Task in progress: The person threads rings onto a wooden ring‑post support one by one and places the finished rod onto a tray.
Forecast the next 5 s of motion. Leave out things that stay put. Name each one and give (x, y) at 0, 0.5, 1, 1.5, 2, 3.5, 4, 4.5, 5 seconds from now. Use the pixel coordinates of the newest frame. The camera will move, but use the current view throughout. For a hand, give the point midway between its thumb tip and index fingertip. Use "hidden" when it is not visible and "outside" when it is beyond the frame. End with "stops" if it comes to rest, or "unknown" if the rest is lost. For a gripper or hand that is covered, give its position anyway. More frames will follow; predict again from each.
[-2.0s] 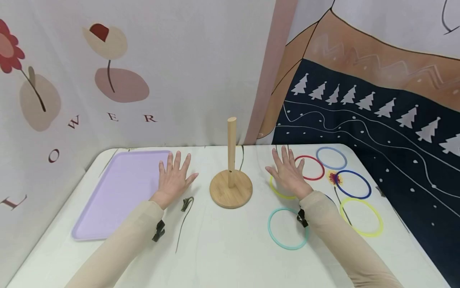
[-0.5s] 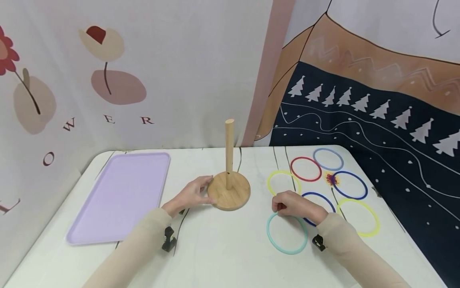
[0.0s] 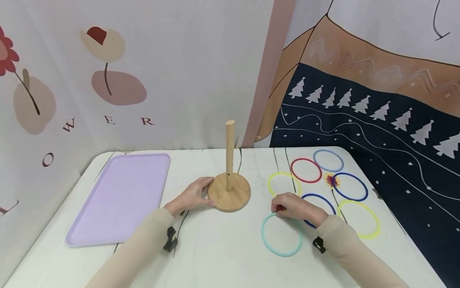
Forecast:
mint green ring: (282, 234) (264, 194) (256, 145) (236, 135) (233, 159) (229, 190) stops
right hand: (269, 214) (266, 179) (263, 141) (246, 131) (242, 151) (233, 177) (233, 177) (237, 175) (264, 169)

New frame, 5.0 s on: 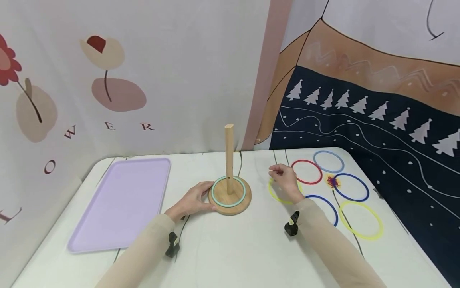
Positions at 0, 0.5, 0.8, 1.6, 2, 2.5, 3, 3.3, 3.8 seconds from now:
yellow ring: (285, 190) (285, 190) (285, 190) (282, 189) (282, 189) (276, 172) (269, 148) (262, 138) (244, 134)
right hand: (264, 171) (290, 176) (292, 180) (289, 183) (289, 182) (285, 167) (278, 146) (271, 136) (254, 130)

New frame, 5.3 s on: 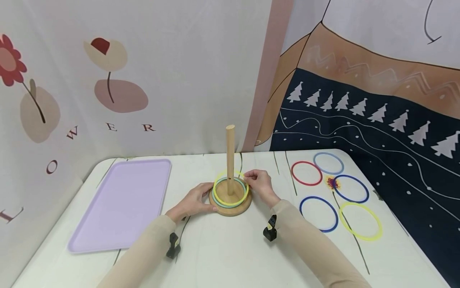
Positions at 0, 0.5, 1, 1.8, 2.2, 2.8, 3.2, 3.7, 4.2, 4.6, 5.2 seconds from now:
dark blue ring: (319, 214) (319, 214) (319, 214) (319, 214) (319, 214) (319, 214) (319, 214) (312, 211) (305, 206) (295, 193) (275, 164)
right hand: (238, 179) (236, 182) (236, 183) (242, 181) (266, 178) (305, 185) (314, 195) (312, 198) (309, 194) (302, 181) (284, 154)

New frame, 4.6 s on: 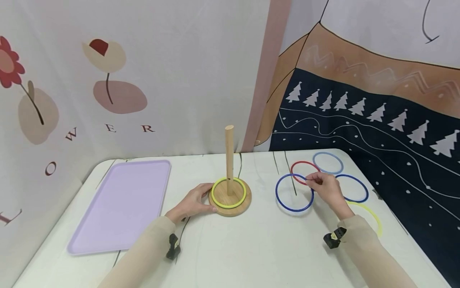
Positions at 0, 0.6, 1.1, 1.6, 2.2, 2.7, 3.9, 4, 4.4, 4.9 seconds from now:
dark blue ring: (295, 193) (274, 164) (253, 148) (237, 142) (232, 157) (232, 184) (229, 191) stops
right hand: (301, 181) (283, 154) (262, 139) (248, 132) (241, 147) (238, 173) (234, 181) (234, 181) (235, 181) (250, 175)

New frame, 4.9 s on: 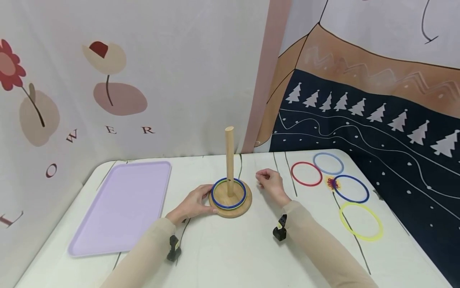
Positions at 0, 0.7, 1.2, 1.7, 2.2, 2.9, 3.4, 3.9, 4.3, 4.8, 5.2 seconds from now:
red ring: (307, 174) (307, 174) (307, 174) (306, 173) (305, 177) (300, 180) (289, 168) (276, 155) (268, 149) (255, 142) (240, 142)
right hand: (250, 176) (307, 169) (317, 173) (315, 176) (315, 178) (308, 175) (297, 166) (283, 152) (274, 144) (262, 136) (249, 133)

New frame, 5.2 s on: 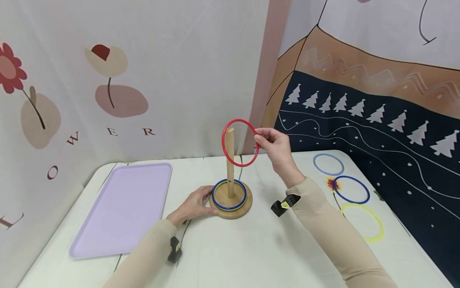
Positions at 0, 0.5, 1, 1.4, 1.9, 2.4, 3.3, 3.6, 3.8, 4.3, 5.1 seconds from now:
red ring: (240, 143) (232, 157) (231, 184) (231, 191) stops
right hand: (249, 134) (240, 147) (236, 173) (235, 180) (234, 181) (234, 181) (264, 178) (292, 178) (312, 180) (361, 194) (371, 215)

